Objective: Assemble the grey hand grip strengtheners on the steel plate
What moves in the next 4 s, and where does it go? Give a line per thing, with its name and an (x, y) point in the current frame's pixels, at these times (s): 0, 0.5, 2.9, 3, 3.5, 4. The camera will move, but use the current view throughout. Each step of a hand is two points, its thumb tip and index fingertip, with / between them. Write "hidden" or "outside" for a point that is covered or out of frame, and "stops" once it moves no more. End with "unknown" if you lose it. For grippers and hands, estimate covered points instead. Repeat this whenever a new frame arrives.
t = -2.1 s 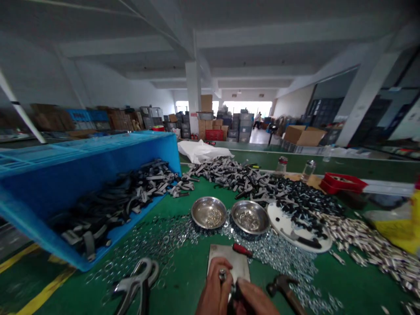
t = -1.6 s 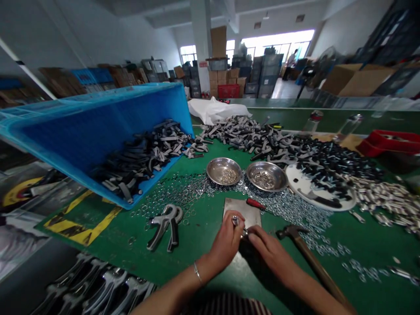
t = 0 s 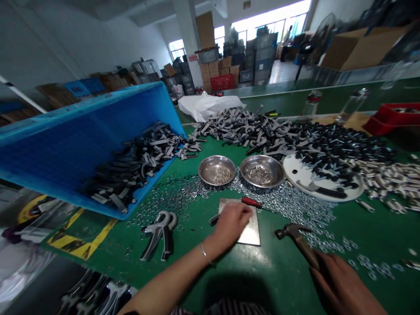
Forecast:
claw hammer with wooden handle: (307, 251) (293, 237) hidden hidden (282, 243) (282, 243)
grey and black grip handle with spring mount: (220, 217) (229, 216) hidden (249, 225) (242, 264) (242, 260)
grey and black hooked grip handle: hidden hidden (235, 139) (225, 159) (221, 256) (227, 254)
steel spring with black adjusting screw: (240, 211) (240, 211) hidden (265, 220) (241, 234) (244, 236)
left hand: (251, 215)/(252, 215) (232, 207)/(232, 209) (233, 148)/(233, 135) (228, 162)/(227, 151) (223, 237)/(232, 242) (228, 243)/(235, 240)
right hand: (313, 273)/(310, 258) (291, 244)/(285, 238) unknown

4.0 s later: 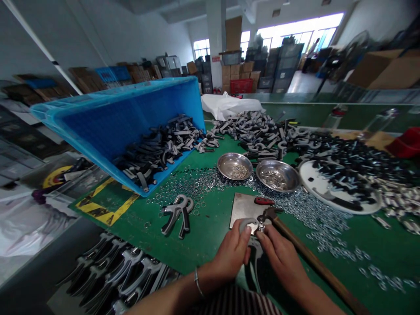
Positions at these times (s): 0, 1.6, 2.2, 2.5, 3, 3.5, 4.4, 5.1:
claw hammer with wooden handle: (297, 242) (297, 242) (295, 239) (294, 237) (292, 234) (285, 219) hidden (310, 234)
red-handled screwdriver: (266, 201) (266, 201) (266, 201) (266, 201) (266, 201) (266, 201) (266, 194) (266, 193)
grey and black grip handle with spring mount: (257, 247) (250, 224) (250, 224) (250, 224) (250, 224) (252, 219) (242, 216) (245, 216)
grey and black hooked grip handle: (246, 238) (243, 211) (243, 211) (243, 211) (248, 210) (249, 209) (258, 221) (258, 222)
steel spring with black adjusting screw: (260, 227) (259, 212) (259, 212) (259, 212) (258, 212) (255, 210) (249, 205) (249, 206)
left hand: (251, 227)/(254, 227) (273, 172)/(272, 173) (249, 188)/(251, 189) (233, 200)/(236, 202) (250, 208)/(249, 210) (254, 222)/(253, 211) (245, 214)/(244, 202) (252, 220)/(246, 208)
right hand: (259, 233)/(258, 239) (279, 170)/(277, 168) (268, 203)/(267, 206) (262, 202)/(263, 206) (280, 223)/(287, 222) (282, 219)/(279, 218) (277, 200)/(274, 200) (259, 194)/(260, 198)

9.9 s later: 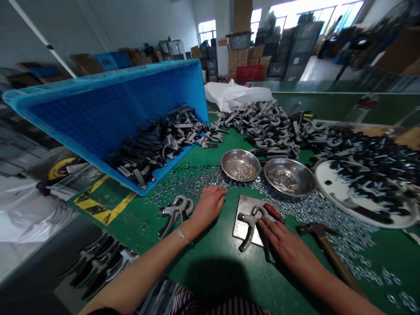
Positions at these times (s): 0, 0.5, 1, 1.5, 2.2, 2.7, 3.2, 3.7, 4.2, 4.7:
claw hammer with wooden handle: (332, 255) (332, 255) (332, 255) (332, 255) (336, 261) (340, 254) (331, 254) (316, 221) (287, 234) (366, 259)
left hand: (227, 199)/(231, 198) (237, 214)/(240, 215) (237, 218)/(241, 219) (247, 223)/(251, 221) (263, 220)/(258, 221) (261, 201)/(260, 205) (262, 205)/(259, 206) (259, 224)/(260, 220) (247, 218)/(246, 215) (247, 174)/(244, 169)
right hand: (276, 238)/(258, 223) (275, 237)/(258, 223) (277, 238)/(258, 222) (283, 239)/(265, 225) (342, 282)/(336, 265) (344, 270)/(339, 256) (335, 269)/(329, 259) (313, 235)/(305, 207) (299, 254)/(284, 226) (365, 268)/(353, 249)

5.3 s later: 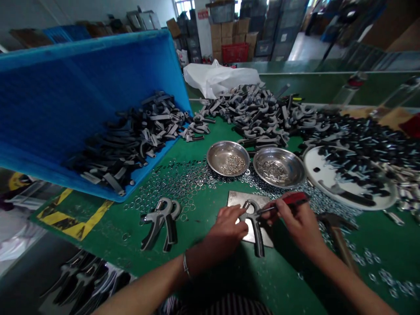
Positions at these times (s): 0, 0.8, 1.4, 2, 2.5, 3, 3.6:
claw hammer with wooden handle: (344, 249) (344, 249) (344, 249) (352, 257) (371, 272) (316, 249) (297, 244)
red-handled screwdriver: (287, 202) (248, 197) (275, 207) (294, 204) stops
left hand: (247, 231)/(245, 232) (248, 229)/(247, 230) (252, 216)/(250, 217) (250, 226)/(252, 218) (246, 228)/(253, 216) (248, 228)/(253, 219) (245, 222)/(253, 216)
right hand: (277, 200)/(279, 205) (242, 198)/(246, 198) (279, 211)/(284, 214) (341, 255)/(339, 248) (362, 251)/(347, 252) (319, 258)/(307, 247) (301, 252)/(288, 238)

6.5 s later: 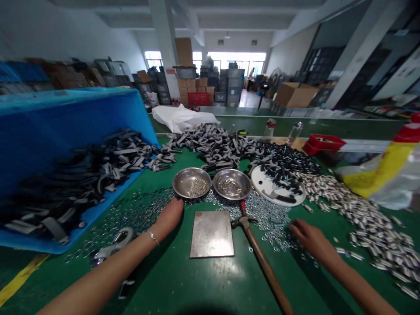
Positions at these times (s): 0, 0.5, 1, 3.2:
steel coil spring: hidden hidden (304, 207) (212, 222)
black adjusting screw: hidden (254, 189) hidden (203, 227)
left hand: (176, 208)/(180, 207) (177, 207)/(179, 207) (195, 223)/(193, 226) (163, 155)/(163, 151)
right hand: (290, 225)/(289, 230) (251, 190)/(252, 187) (306, 207)/(308, 209) (209, 224)/(209, 225)

